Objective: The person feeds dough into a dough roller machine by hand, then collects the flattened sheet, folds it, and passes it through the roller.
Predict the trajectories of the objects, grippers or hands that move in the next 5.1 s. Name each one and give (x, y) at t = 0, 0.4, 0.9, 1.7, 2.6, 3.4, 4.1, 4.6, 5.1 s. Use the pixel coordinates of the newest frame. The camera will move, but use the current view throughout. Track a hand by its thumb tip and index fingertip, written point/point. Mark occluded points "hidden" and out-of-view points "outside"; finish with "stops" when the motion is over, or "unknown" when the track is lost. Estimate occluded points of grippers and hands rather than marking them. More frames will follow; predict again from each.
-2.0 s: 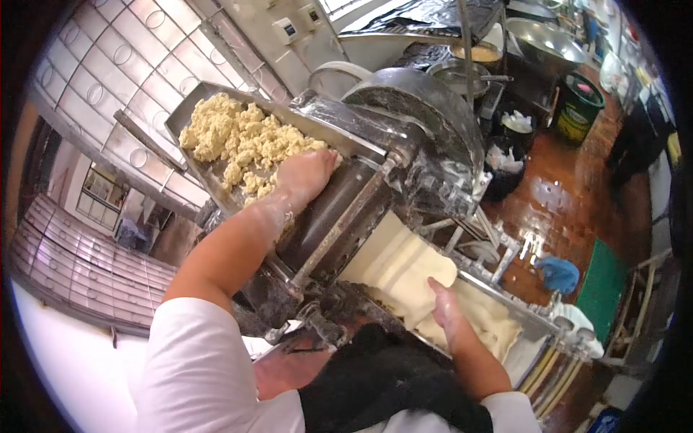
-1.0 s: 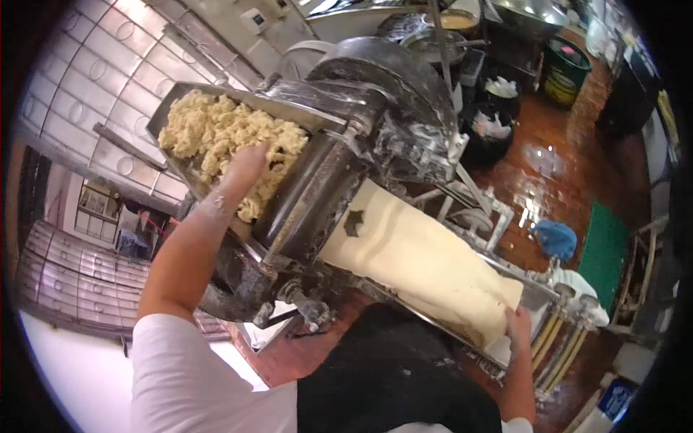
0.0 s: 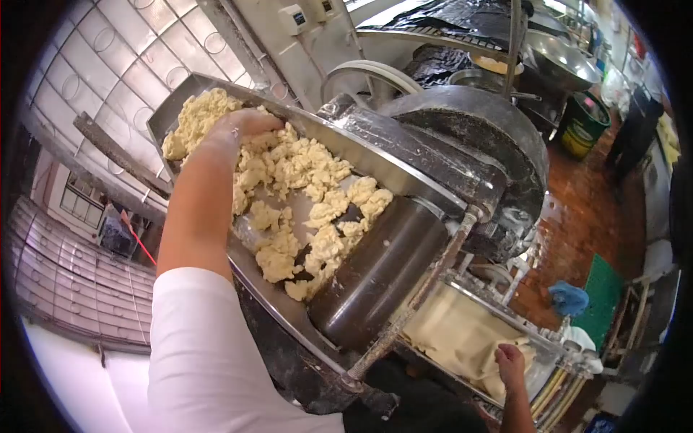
crumbly dough pieces: (303, 195) (310, 205) (300, 205) (313, 216) (303, 190) (311, 214) (328, 213) (328, 208) (345, 202)
flattened dough sheet: (463, 338) (463, 338) (463, 338) (463, 338) (463, 338) (434, 305) (448, 321) (461, 330) (466, 335)
left hand: (285, 133)/(276, 130) (314, 179)/(278, 156) (245, 165)/(224, 166) (282, 220)/(274, 208) (384, 199)/(362, 207) (316, 166)/(302, 160) (344, 189)/(309, 171) (341, 183)/(320, 192) (364, 191)/(342, 200)
right hand: (499, 352)/(501, 349) (492, 346)/(492, 342) (508, 352)/(507, 349) (508, 352)/(507, 349) (434, 298)/(421, 297) (443, 261)/(411, 256) (474, 325)/(465, 318) (506, 351)/(503, 344) (523, 362)/(522, 357)

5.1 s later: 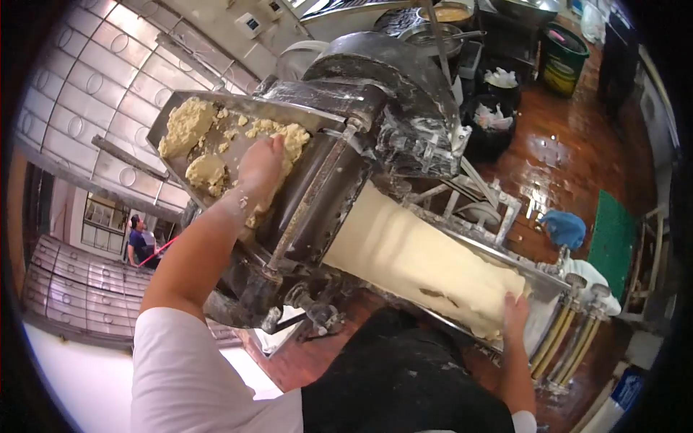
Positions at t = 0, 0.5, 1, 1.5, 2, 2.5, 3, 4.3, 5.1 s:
crumbly dough pieces: (281, 152) (282, 148) (279, 186) (276, 179) (284, 171) (288, 162) (271, 177) (272, 182) (288, 182)
flattened dough sheet: (422, 260) (429, 264) (415, 263) (424, 249) (424, 249) (424, 249) (367, 221) (423, 256) (434, 254)
left hand: (281, 136)/(275, 149) (283, 142)/(280, 158) (216, 171)/(210, 163) (262, 145)/(265, 148) (270, 140)/(267, 142) (282, 138)/(260, 124) (235, 164)/(223, 166) (264, 144)/(265, 162) (263, 125)/(261, 125)
right hand: (510, 296)/(509, 291) (531, 301)/(533, 302) (526, 283)/(528, 280) (507, 265)/(507, 264) (361, 203)/(344, 212) (348, 180)/(322, 181) (378, 225)/(379, 222) (507, 303)/(508, 302) (352, 205)/(336, 212)

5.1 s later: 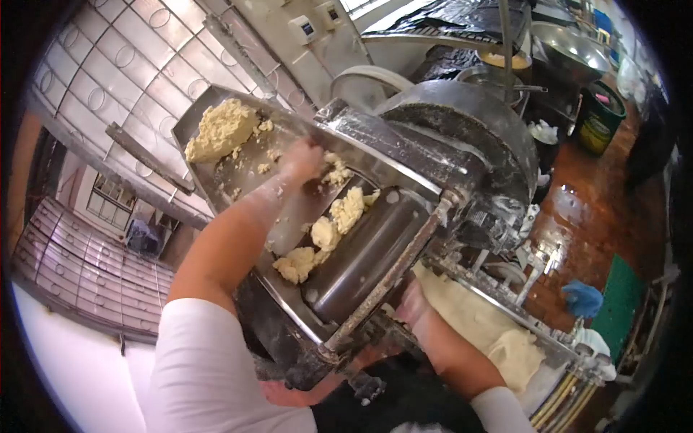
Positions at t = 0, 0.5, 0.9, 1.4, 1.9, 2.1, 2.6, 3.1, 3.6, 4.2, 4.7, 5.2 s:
crumbly dough pieces: (334, 222) (346, 213) (340, 222) (332, 227) (332, 227) hidden hidden hidden hidden hidden hidden hidden
large dough lump: (222, 130) (222, 130) (222, 130) (222, 130) (222, 130) (222, 130) (222, 130) (222, 130) (222, 130) (211, 154) (197, 164) (249, 153)
flattened dough sheet: (476, 325) (476, 325) (413, 287) (439, 304) (454, 329) (456, 332) (464, 350) (407, 394) stops
left hand: (316, 153)/(312, 151) (333, 226)/(323, 248) (297, 270)/(288, 267) (300, 182)/(302, 198) (308, 201)/(295, 198) (312, 242)/(295, 241) (241, 179)/(260, 218) (78, 162)/(96, 156) (186, 102)/(198, 105) (197, 141)/(215, 137) (101, 160)/(101, 148) (240, 134)/(238, 125)
right hand: (402, 262)/(382, 265) (414, 237)/(383, 234) (423, 257)/(397, 253) (475, 286)/(441, 281) (497, 343)/(486, 336) (503, 353)/(502, 345) (526, 372)/(528, 363) (523, 348)/(525, 339) (271, 353)/(298, 331) (267, 346)/(301, 325) (269, 348)/(298, 326) (278, 350)/(294, 328)

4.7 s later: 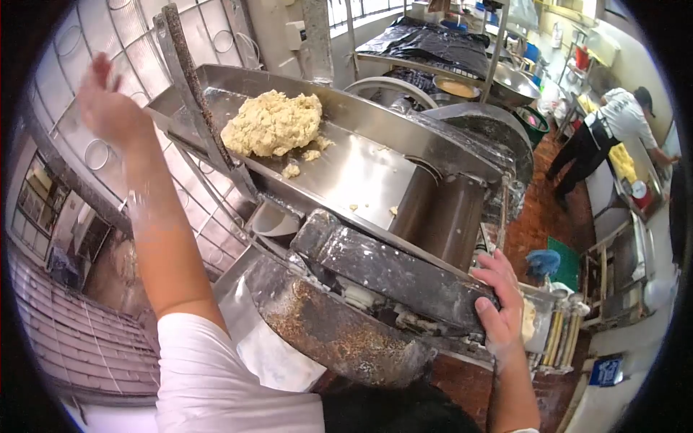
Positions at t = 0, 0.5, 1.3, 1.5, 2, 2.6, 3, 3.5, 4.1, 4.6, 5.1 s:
large dough lump: (273, 123) (294, 136) (364, 187) (363, 189) (363, 174) (362, 169) (361, 175) (355, 182) (403, 188) (407, 195) (415, 207)
left hand: (99, 74)/(107, 55) (299, 110)/(280, 103) (375, 143)/(334, 139) (351, 132)/(330, 142) (366, 112)/(338, 118) (405, 186)/(347, 145) (372, 186)/(334, 143) (359, 136)/(330, 139) (401, 145)/(380, 136) (427, 160)/(398, 144) (428, 180)/(419, 146)
right hand: (478, 303)/(479, 275) (475, 306)/(478, 278) (499, 232)/(497, 208) (415, 205)/(410, 168) (386, 144)/(389, 137) (386, 137)/(385, 138) (389, 138)/(386, 144) (396, 156)/(390, 158) (448, 151)/(439, 148) (454, 165)/(446, 154) (445, 181)/(427, 153)

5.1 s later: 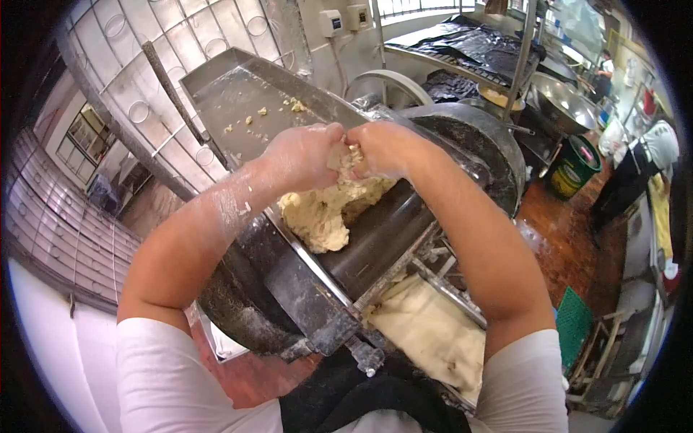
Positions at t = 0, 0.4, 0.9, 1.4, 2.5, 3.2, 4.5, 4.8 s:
large dough lump: (330, 200) (336, 206) (340, 193) (325, 177) (330, 172) stops
left hand: (330, 175)/(333, 140) (341, 193)/(339, 151) (362, 186)/(332, 148) (334, 126)/(314, 130) (377, 188)/(341, 174) (379, 164)/(364, 162) (387, 164)/(364, 135) (388, 165)/(365, 135)
right hand: (359, 181)/(354, 150) (366, 189)/(367, 161) (411, 160)/(415, 138) (494, 262)/(493, 256) (497, 308)/(493, 305) (461, 300)/(456, 299) (375, 233)/(356, 231) (384, 259)/(380, 260)

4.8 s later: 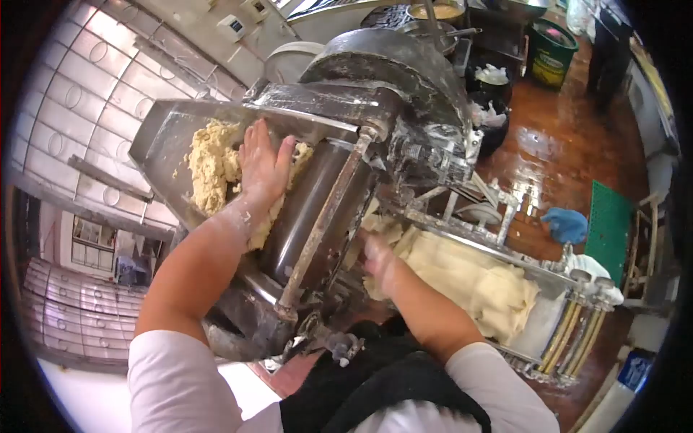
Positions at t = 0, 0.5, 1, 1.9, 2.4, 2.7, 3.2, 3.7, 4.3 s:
large dough lump: (236, 173) (228, 181) (194, 168) (253, 192) (278, 180) (281, 175) (273, 187) (275, 192) (279, 185)
flattened dough sheet: (460, 281) (442, 280) (443, 281) (378, 267) (393, 278) (410, 285) (442, 291) stops
left hand: (290, 140)/(260, 123) (268, 183)/(260, 218) (234, 133)/(242, 154) (249, 191)/(252, 163) (280, 136)/(257, 139) (269, 127)/(254, 133) (277, 153)/(263, 148) (296, 145)/(278, 152) (286, 142)/(278, 154)
right hand: (352, 229)/(354, 230) (368, 237)/(357, 240) (333, 206)/(315, 214) (377, 234)/(374, 233) (412, 255)/(417, 255) (431, 273)/(437, 273) (450, 263)/(451, 262) (428, 246)/(425, 243) (359, 197)/(332, 205)

